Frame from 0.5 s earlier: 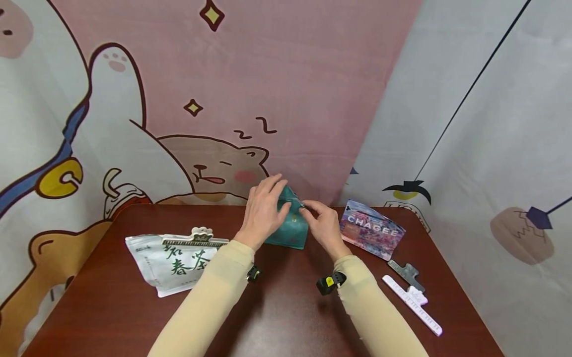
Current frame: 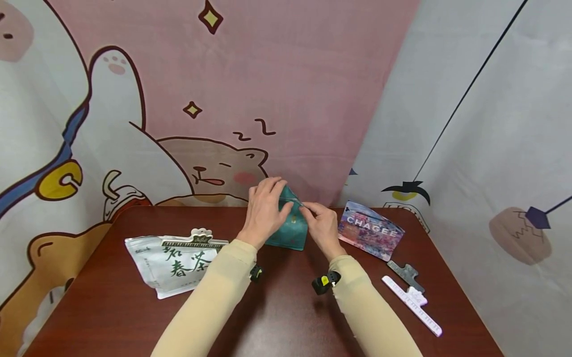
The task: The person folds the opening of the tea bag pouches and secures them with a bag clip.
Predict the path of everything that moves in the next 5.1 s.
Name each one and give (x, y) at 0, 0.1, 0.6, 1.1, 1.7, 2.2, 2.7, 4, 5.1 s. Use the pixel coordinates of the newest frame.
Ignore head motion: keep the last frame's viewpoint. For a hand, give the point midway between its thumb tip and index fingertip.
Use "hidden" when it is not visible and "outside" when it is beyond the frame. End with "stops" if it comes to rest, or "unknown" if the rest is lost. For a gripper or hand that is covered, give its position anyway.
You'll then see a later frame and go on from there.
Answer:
left hand: (296, 192) (297, 192) (300, 194) (298, 195) (295, 195) (294, 198) (294, 202) (295, 202) (299, 207)

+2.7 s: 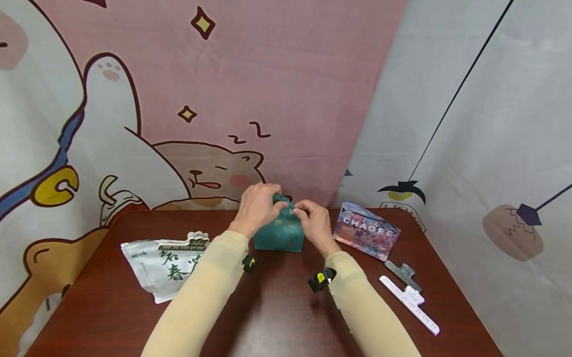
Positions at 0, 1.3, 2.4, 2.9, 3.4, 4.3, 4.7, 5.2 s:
right hand: (300, 210) (296, 209) (297, 210) (300, 211) (311, 216) (337, 228) (346, 233) (358, 242)

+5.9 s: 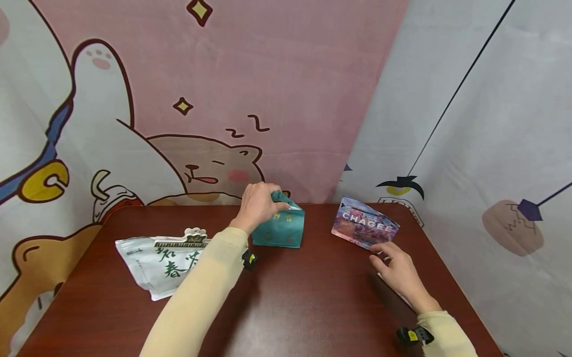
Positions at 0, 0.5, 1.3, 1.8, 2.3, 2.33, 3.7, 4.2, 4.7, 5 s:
lilac bag clip: (417, 297) (417, 297) (417, 297) (413, 298) (412, 300) (411, 300) (386, 268) (379, 259) (372, 249) (366, 243)
right hand: (378, 255) (392, 266) (415, 284) (421, 292) (419, 296) (419, 296) (393, 266) (384, 256) (372, 245) (366, 239)

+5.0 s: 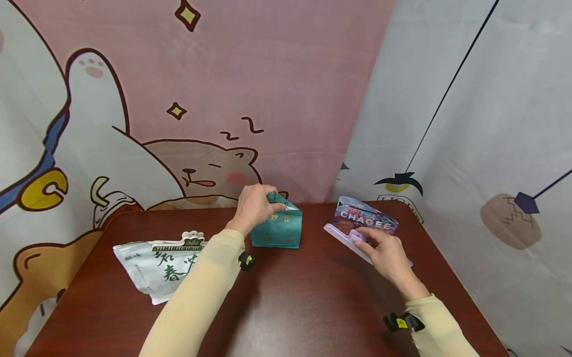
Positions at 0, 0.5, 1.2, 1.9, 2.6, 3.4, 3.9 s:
lilac bag clip: (350, 242) (340, 234) (330, 224) (322, 219) (313, 214) (303, 209) (298, 207)
right hand: (364, 237) (355, 229) (345, 220) (336, 215) (327, 207) (317, 202) (312, 201)

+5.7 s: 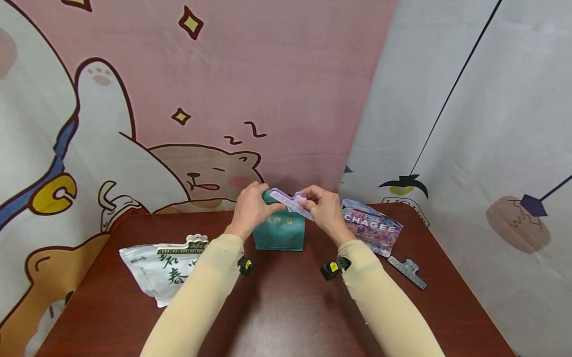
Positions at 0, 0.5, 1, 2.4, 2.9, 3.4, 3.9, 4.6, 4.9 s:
left hand: (284, 202) (285, 203) (286, 203) (283, 197) (284, 196) (284, 195) (288, 198) (301, 206) (306, 209)
right hand: (306, 197) (305, 196) (303, 196) (308, 196) (316, 202) (322, 209) (332, 216) (348, 228) (355, 232)

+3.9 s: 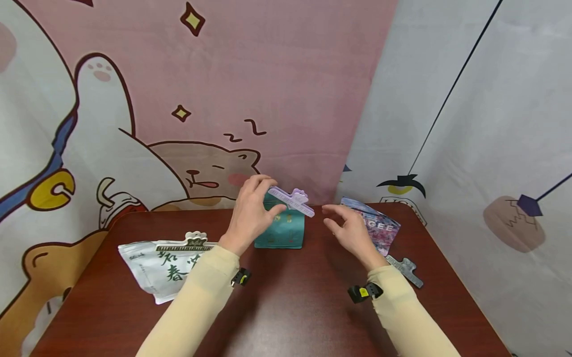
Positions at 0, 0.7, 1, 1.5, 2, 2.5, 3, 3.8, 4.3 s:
left hand: (287, 196) (301, 204) (305, 207) (314, 214) (327, 226) (337, 233) (345, 231) (351, 225) (356, 221)
right hand: (331, 215) (347, 226) (354, 231) (369, 238) (380, 240) (395, 238) (402, 234) (406, 222) (406, 217)

